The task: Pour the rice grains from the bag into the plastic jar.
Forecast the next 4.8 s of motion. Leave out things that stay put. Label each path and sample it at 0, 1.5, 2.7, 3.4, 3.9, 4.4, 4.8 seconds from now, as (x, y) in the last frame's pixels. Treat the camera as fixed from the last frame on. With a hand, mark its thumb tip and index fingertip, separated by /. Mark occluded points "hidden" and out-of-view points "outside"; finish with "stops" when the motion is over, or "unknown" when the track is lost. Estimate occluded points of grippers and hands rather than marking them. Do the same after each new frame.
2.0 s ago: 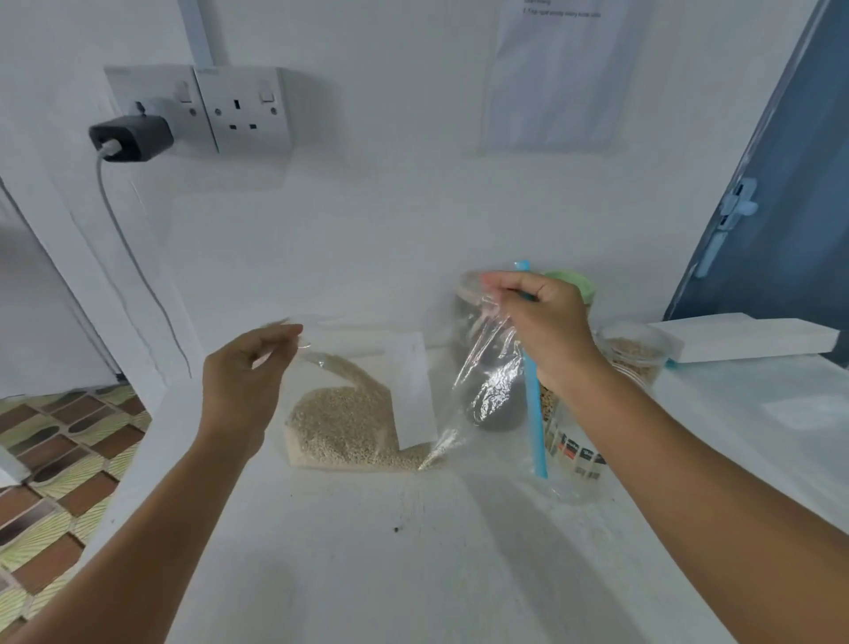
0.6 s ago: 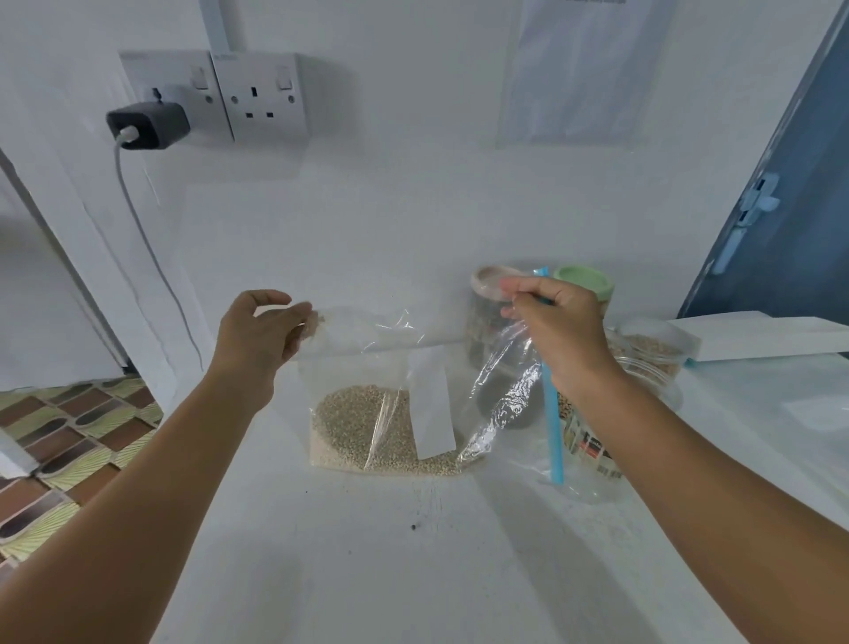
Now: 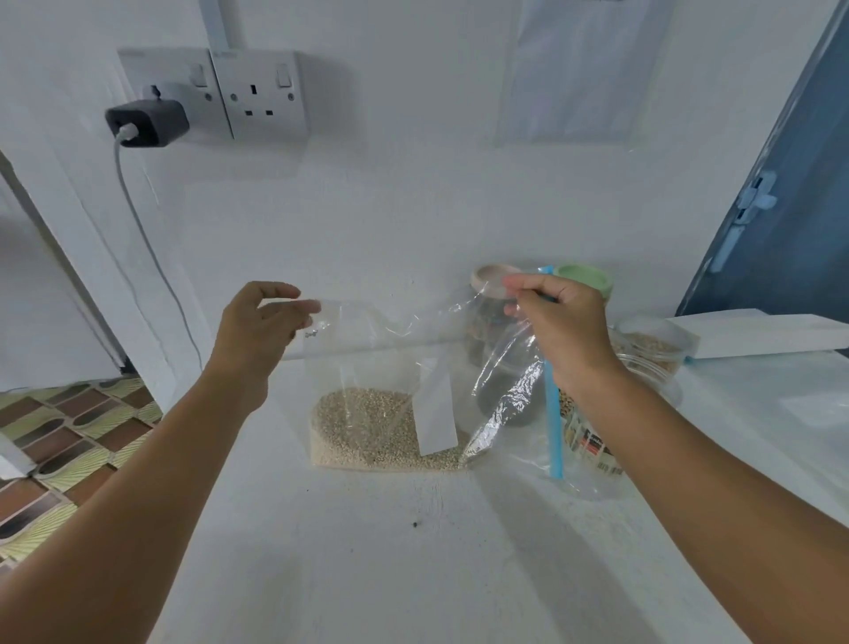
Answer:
clear zip bag with blue seal: (422, 385) (404, 378) (387, 383) (384, 378) (358, 309) (392, 232) (471, 207)
left hand: (312, 305)/(295, 294) (296, 357)/(295, 342) (276, 378)/(281, 361) (273, 372)/(277, 356) (220, 285)/(215, 264) (245, 179)/(233, 161) (329, 134)/(328, 117)
right hand: (519, 296)/(506, 280) (510, 293)/(498, 278) (485, 341)/(480, 324) (481, 340)/(471, 320) (478, 256)/(471, 235) (540, 181)/(533, 155) (628, 169)/(621, 141)

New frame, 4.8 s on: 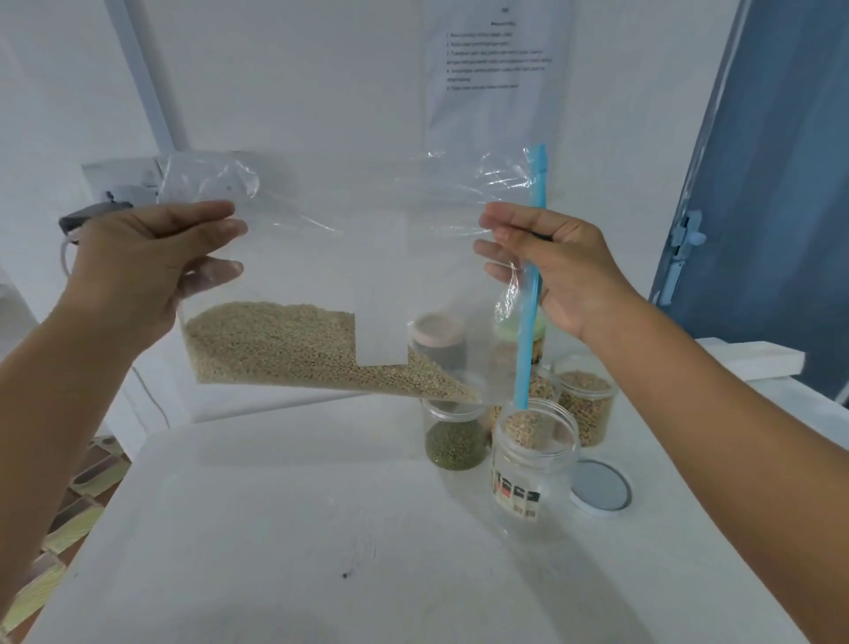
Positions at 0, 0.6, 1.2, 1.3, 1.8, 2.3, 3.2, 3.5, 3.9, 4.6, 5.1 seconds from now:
clear zip bag with blue seal: (361, 279) (404, 287) (413, 287) (414, 284) (405, 275) (403, 273) (404, 272) (401, 269) (400, 269) (402, 271) (407, 275)
left hand: (228, 232)/(228, 218) (292, 213)/(291, 198) (307, 200)/(306, 185) (307, 192)/(306, 178) (290, 176)/(286, 161) (288, 173)/(287, 159) (294, 166)/(293, 151) (292, 161)/(288, 146) (290, 159)/(289, 145) (295, 157)/(291, 143) (305, 163)/(300, 146)
right hand: (499, 237)/(490, 215) (542, 266)/(535, 242) (549, 273)/(541, 250) (551, 270)/(544, 247) (544, 263)/(538, 241) (540, 264)/(533, 242) (539, 266)/(533, 243) (540, 263)/(534, 240) (541, 264)/(533, 241) (542, 265)/(535, 243) (550, 266)/(542, 243)

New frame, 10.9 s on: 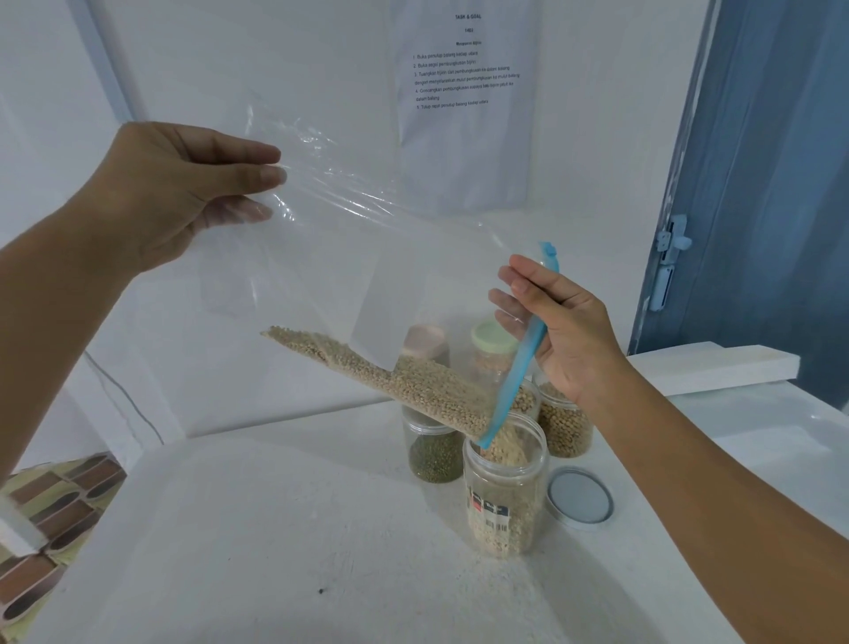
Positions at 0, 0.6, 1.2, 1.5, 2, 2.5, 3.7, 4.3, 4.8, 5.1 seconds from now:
clear zip bag with blue seal: (374, 287) (380, 287) (384, 290) (383, 290) (385, 287) (382, 282) (388, 281) (397, 277) (393, 277) (397, 283)
left hand: (272, 173)/(271, 153) (281, 172)/(279, 153) (287, 178)/(287, 158) (286, 177)/(286, 157) (296, 169)/(293, 150) (290, 167)/(288, 148) (296, 168)/(292, 146) (315, 152)/(310, 131) stops
right hand: (515, 286)/(512, 264) (521, 289)/(518, 268) (523, 291)/(518, 269) (521, 290)/(517, 268) (525, 292)/(518, 270) (520, 291)/(515, 269) (526, 287)/(523, 263) (535, 292)/(531, 270) stops

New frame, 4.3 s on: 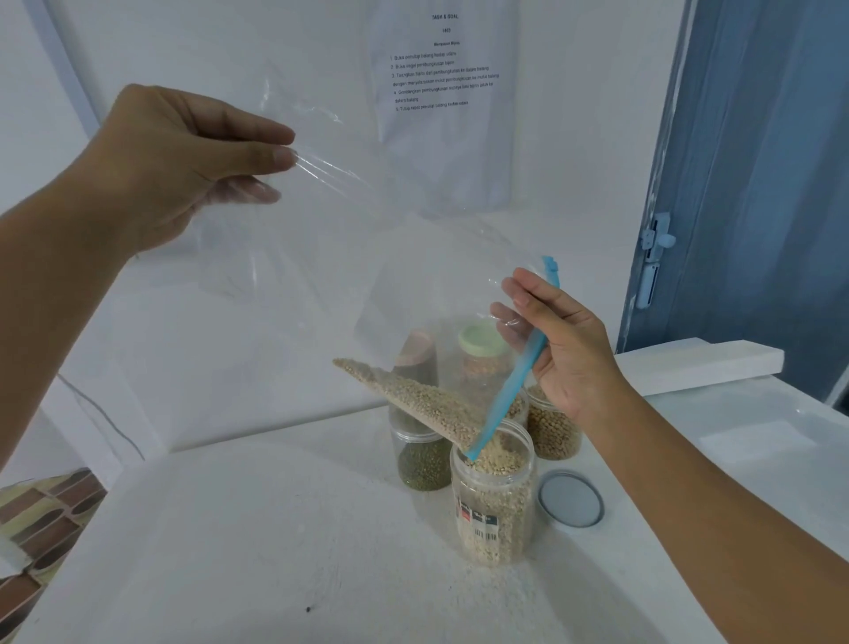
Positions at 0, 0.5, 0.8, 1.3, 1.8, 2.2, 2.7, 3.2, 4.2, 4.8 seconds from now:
clear zip bag with blue seal: (377, 284) (372, 285) (377, 290) (385, 307) (391, 314) (404, 318) (416, 321) (420, 310) (426, 319) (430, 302)
left hand: (285, 158)/(281, 136) (281, 158)/(277, 136) (282, 164)/(281, 141) (268, 243)/(300, 182) (289, 240)/(309, 199) (284, 300)/(304, 269) (294, 338)/(304, 317) (296, 304)/(311, 264) (387, 400)/(400, 385) (366, 352)/(377, 333)
right hand: (518, 296)/(514, 274) (515, 301)/(511, 276) (518, 301)/(513, 277) (523, 314)/(522, 290) (521, 330)/(518, 300) (515, 345)/(511, 319) (522, 343)/(519, 320) (525, 345)/(522, 320) (524, 346)/(520, 323) (531, 350)/(526, 330)

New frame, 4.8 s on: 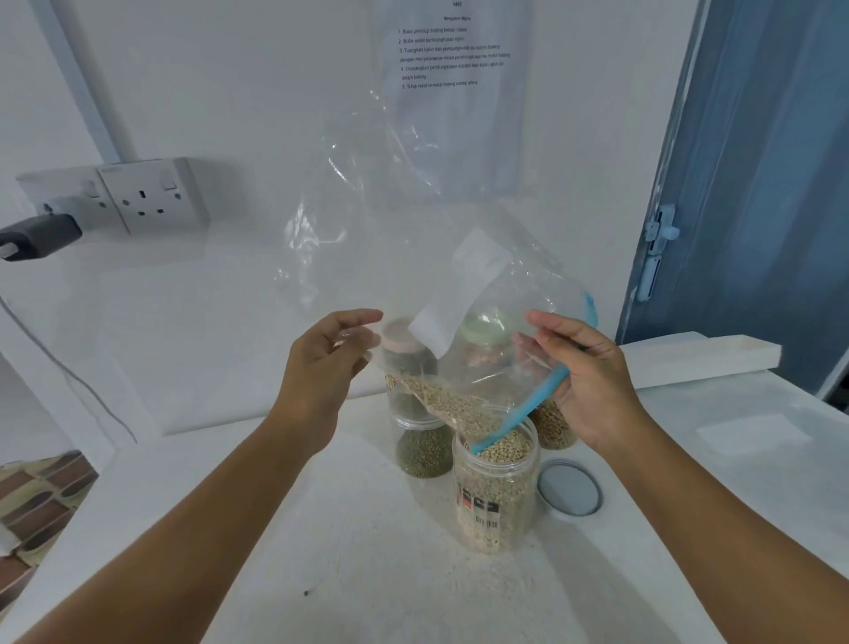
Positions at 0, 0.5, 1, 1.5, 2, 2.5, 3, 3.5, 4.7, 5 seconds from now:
clear zip bag with blue seal: (435, 287) (447, 278) (460, 286) (456, 297) (458, 365) (468, 366) (474, 372) stops
left hand: (368, 337)/(381, 318) (363, 314)/(381, 293) (392, 325)/(402, 294) (397, 336)/(407, 310) (410, 340)/(432, 322) (422, 368)/(440, 338) (440, 396)/(450, 357) (430, 381)/(448, 356) (457, 399)/(457, 355) (456, 403)/(460, 353)
right hand: (537, 339)/(534, 318) (543, 346)/(537, 321) (535, 368)/(532, 337) (525, 368)/(528, 339) (517, 379)/(520, 342) (526, 376)/(532, 340) (530, 377)/(535, 341) (525, 381)/(530, 338) stops

